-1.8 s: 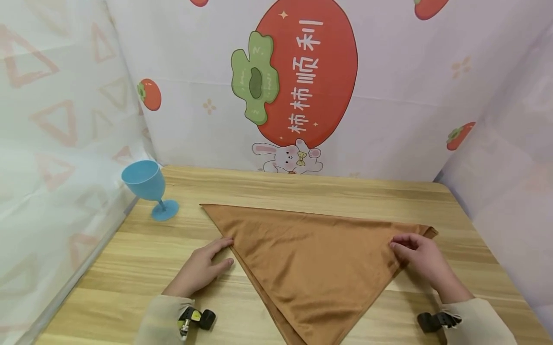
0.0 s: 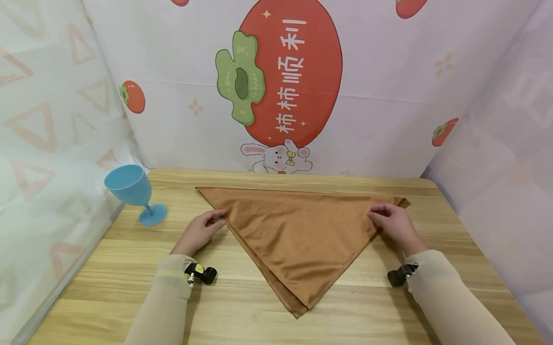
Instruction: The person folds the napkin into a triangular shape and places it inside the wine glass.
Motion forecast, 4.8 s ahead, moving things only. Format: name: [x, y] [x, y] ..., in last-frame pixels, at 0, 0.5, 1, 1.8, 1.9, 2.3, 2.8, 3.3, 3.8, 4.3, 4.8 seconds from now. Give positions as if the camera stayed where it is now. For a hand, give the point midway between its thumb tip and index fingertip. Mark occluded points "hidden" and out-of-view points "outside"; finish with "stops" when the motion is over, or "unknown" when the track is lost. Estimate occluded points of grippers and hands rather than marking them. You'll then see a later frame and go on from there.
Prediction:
brown cloth napkin: [299, 236] [299, 236] [299, 236] [299, 236] [299, 236] [299, 236] [299, 240] [300, 245] [301, 249] [300, 252] [305, 249]
left hand: [224, 217] [224, 222] [243, 238] [263, 255] [263, 255] [264, 255] [264, 256] [263, 258] [261, 259] [259, 256] [273, 267]
right hand: [371, 213] [363, 224] [346, 241] [309, 291] [307, 295] [306, 303] [307, 310] [309, 310] [302, 310] [293, 324] [297, 324]

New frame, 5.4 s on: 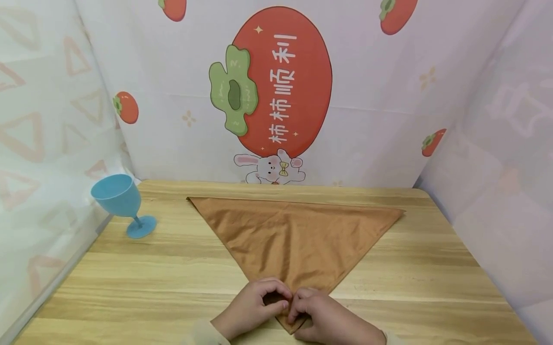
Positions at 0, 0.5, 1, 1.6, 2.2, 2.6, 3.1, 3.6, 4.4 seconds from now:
left hand: [291, 305] [293, 307] [293, 312] [289, 327] [291, 324] [294, 324] [293, 319] stops
right hand: [291, 334] [290, 329] [290, 331] [291, 332] [291, 326] [294, 325] [295, 330] [294, 327] [293, 320]

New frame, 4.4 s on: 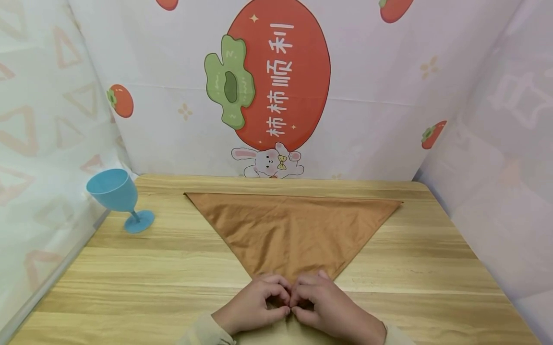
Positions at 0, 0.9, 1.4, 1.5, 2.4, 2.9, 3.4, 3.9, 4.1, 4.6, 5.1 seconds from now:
left hand: [291, 311] [293, 314] [293, 308] [293, 308] [290, 313] [291, 312] [289, 314] [295, 305] [297, 301] [294, 304] [291, 311]
right hand: [290, 314] [290, 311] [293, 310] [293, 310] [291, 328] [289, 326] [289, 321] [289, 313] [289, 312] [290, 312] [294, 310]

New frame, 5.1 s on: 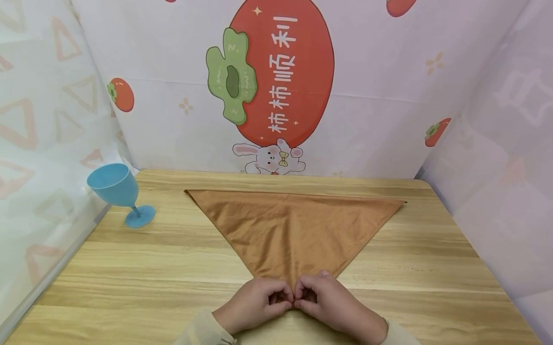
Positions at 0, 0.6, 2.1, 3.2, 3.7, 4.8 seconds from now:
right hand: [295, 307] [295, 308] [294, 311] [294, 316] stops

